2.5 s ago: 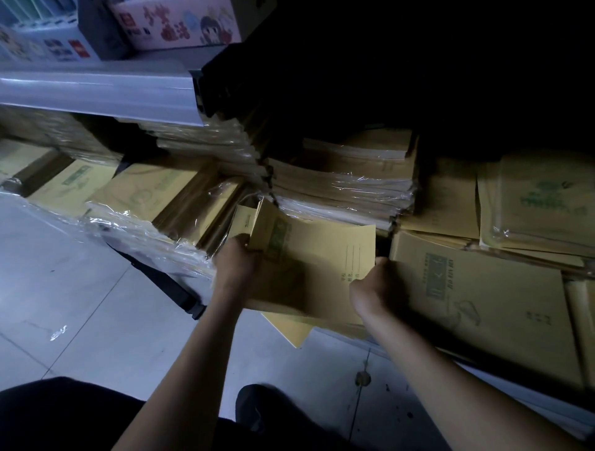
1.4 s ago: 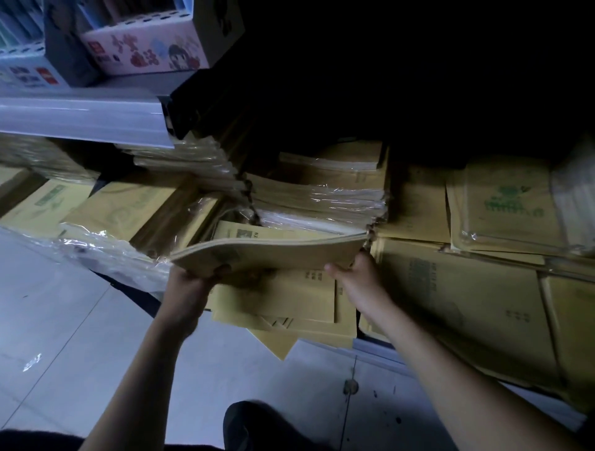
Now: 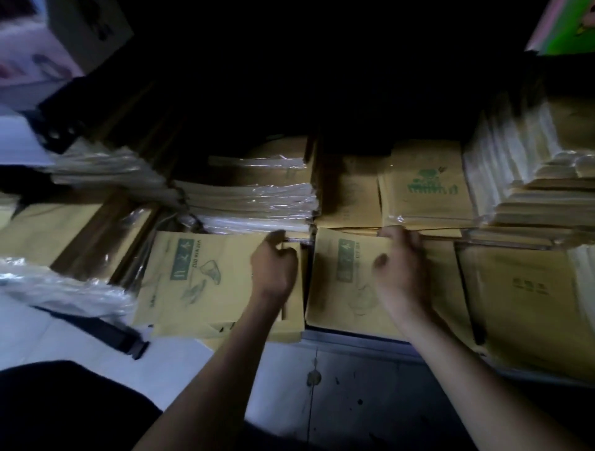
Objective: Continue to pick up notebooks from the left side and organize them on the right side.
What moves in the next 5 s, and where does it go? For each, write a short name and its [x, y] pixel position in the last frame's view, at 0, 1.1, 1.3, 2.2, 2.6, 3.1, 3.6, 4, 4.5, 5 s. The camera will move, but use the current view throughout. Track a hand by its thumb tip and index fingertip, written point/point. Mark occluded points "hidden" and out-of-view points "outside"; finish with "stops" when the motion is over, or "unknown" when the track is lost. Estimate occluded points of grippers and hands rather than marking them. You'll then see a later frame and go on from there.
large tan composition notebooks: [214, 284] [204, 258] [207, 254] [383, 287] stops
small tan math notebooks with black title: hidden [209, 287] [209, 287] [209, 287] [217, 280] [216, 279] [185, 243] [217, 256] [431, 239] [543, 297]
left hand: [293, 251]/[291, 237] [149, 272]/[144, 256] [150, 266]/[156, 255] [332, 288]/[327, 283] [191, 262]/[188, 262] [185, 283]/[168, 267] [162, 265]/[139, 247] [191, 251]/[195, 237] [376, 256]/[377, 224] [497, 308]/[495, 290]
right hand: [382, 257]/[383, 229] [267, 253]/[263, 249] [269, 261]/[271, 253] [428, 300]/[462, 274] [253, 292]/[268, 272] [245, 291]/[254, 290] [230, 248]/[231, 236] [260, 248]/[267, 207] [441, 252]/[443, 234] [577, 316]/outside

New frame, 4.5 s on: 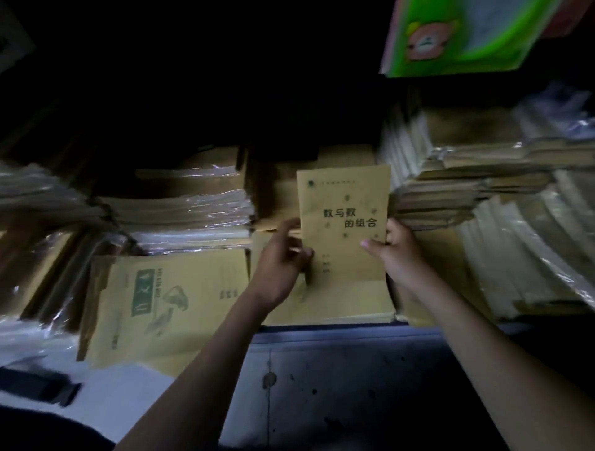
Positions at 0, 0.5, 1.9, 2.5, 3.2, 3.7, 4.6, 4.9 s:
small tan math notebooks with black title: [345, 226] [423, 268] stops
large tan composition notebooks: [172, 305] [172, 305] [174, 298] [171, 294] [144, 266] [145, 275] [324, 274] [317, 273]
left hand: [307, 249]/[304, 220] [410, 279]/[407, 265] [87, 300]/[102, 307] [87, 273]/[112, 287] [71, 292]/[74, 281] [97, 301]/[91, 277] [274, 264]/[272, 262] [274, 262]/[272, 261]
right hand: [359, 238]/[359, 223] [464, 275]/[481, 243] [181, 340]/[173, 311] [186, 325]/[185, 325] [195, 259]/[235, 235] [201, 261]/[229, 250] [375, 271]/[386, 258] [365, 277]/[375, 271]

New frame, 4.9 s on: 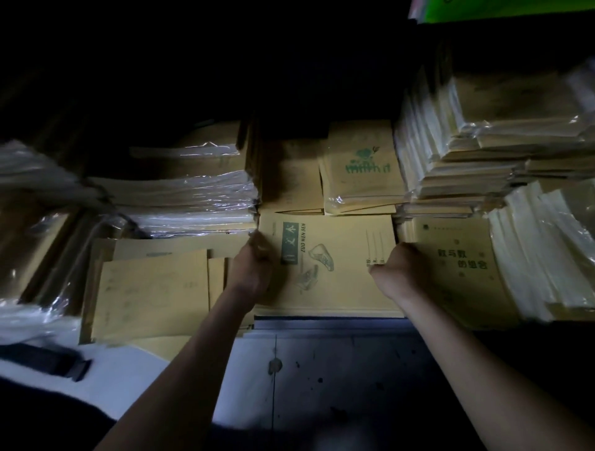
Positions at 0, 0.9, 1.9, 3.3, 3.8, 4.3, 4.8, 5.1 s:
large tan composition notebooks: [325, 265] [339, 269] stops
small yellow exercise notebooks: [153, 296] [149, 301] [166, 273] [385, 239] [434, 263] [454, 261] stops
large tan composition notebooks: [172, 247] [172, 247] [172, 247] [172, 247] [172, 247] [172, 247] [162, 280] [158, 292]
left hand: [279, 250]/[278, 249] [105, 327]/[104, 312] [141, 295]/[120, 273] [377, 248]/[375, 226] [430, 281]/[424, 256] [358, 240]/[364, 217] [128, 303]/[112, 298] [92, 320]/[105, 318]
right hand: [378, 269]/[390, 262] [176, 301]/[209, 283] [203, 278]/[212, 233] [412, 255]/[412, 236] [481, 280]/[483, 248] [419, 226]/[410, 205] [194, 305]/[193, 281] [200, 320]/[172, 301]

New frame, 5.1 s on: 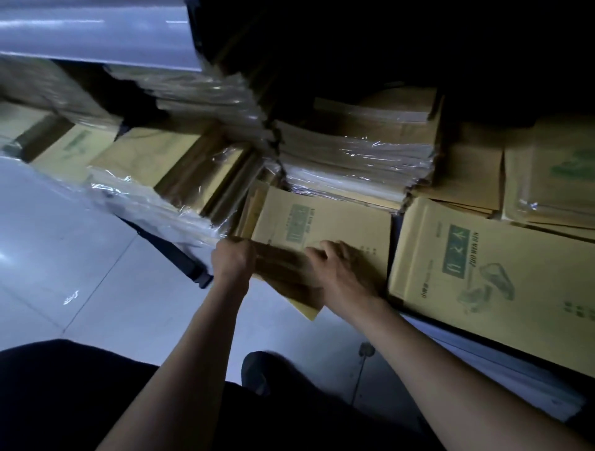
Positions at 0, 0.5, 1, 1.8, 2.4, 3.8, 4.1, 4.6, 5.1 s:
large tan composition notebooks: [316, 244] [303, 244] [320, 226] [303, 202] [502, 275] [506, 286] stops
small yellow exercise notebooks: hidden hidden hidden [318, 257] [318, 257] [324, 245] [317, 243] [320, 232] [329, 263]
left hand: [248, 248]/[251, 249] [251, 229]/[258, 230] [266, 224]/[272, 210] [260, 207]/[258, 188] [458, 241]/[437, 225] [287, 239]/[276, 241] [284, 247]/[275, 249] [288, 228]/[292, 230] [298, 249]/[299, 245]
right hand: [327, 282]/[307, 254] [329, 239]/[329, 240] [349, 227]/[393, 203] [368, 219]/[374, 206] [569, 298]/[575, 276] [354, 255]/[340, 238] [323, 281]/[319, 254] [348, 238]/[380, 209] [362, 259]/[372, 243]

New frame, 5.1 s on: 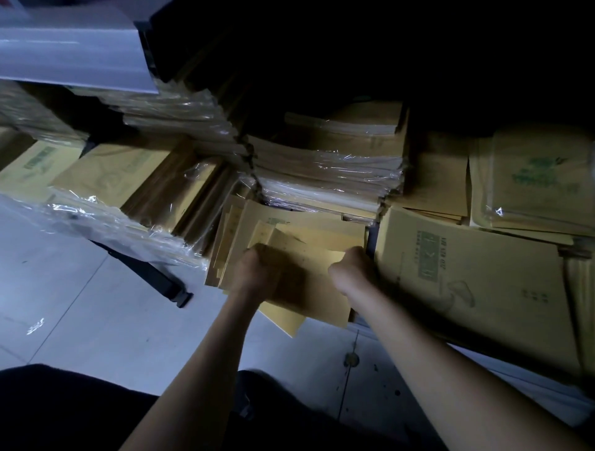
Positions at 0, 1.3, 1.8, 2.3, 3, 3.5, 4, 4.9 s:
small yellow exercise notebooks: [307, 277] [556, 215] outside outside outside stops
small yellow exercise notebooks: [265, 232] [265, 232] [265, 232] [265, 232] [265, 232] [293, 264] [286, 263] [297, 237]
left hand: [276, 264]/[277, 260] [476, 241]/[476, 194] outside outside [278, 262]/[265, 251] [252, 262]/[230, 251] [245, 277]/[233, 252] [268, 235]/[267, 236]
right hand: [341, 270]/[350, 253] [527, 241]/[533, 208] outside outside [338, 258]/[326, 248] [317, 276]/[338, 252] [313, 278]/[327, 263] [337, 240]/[343, 210]

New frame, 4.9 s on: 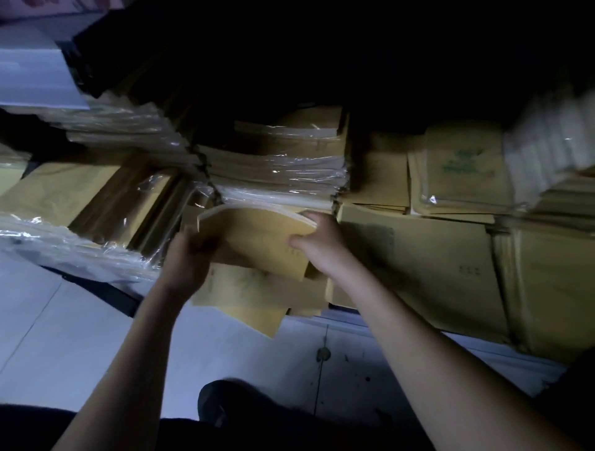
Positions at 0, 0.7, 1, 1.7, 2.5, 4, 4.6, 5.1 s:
small yellow exercise notebooks: [256, 240] [497, 265] [526, 285] [551, 292] stops
large tan composition notebooks: [260, 288] [260, 288] [260, 288] [260, 288] [255, 258] [237, 242] [365, 267] [417, 262]
left hand: [224, 240]/[224, 242] [491, 272]/[498, 225] [534, 285]/[522, 260] [456, 215]/[463, 194] [213, 265]/[201, 254] [202, 257]/[197, 233] [326, 248]/[317, 222] [366, 229]/[360, 221]
right hand: [289, 238]/[294, 210] [567, 283]/[571, 267] outside [503, 230]/[481, 209] [267, 299]/[253, 266] [283, 240]/[305, 230] [408, 271]/[413, 255] [478, 281]/[505, 253]

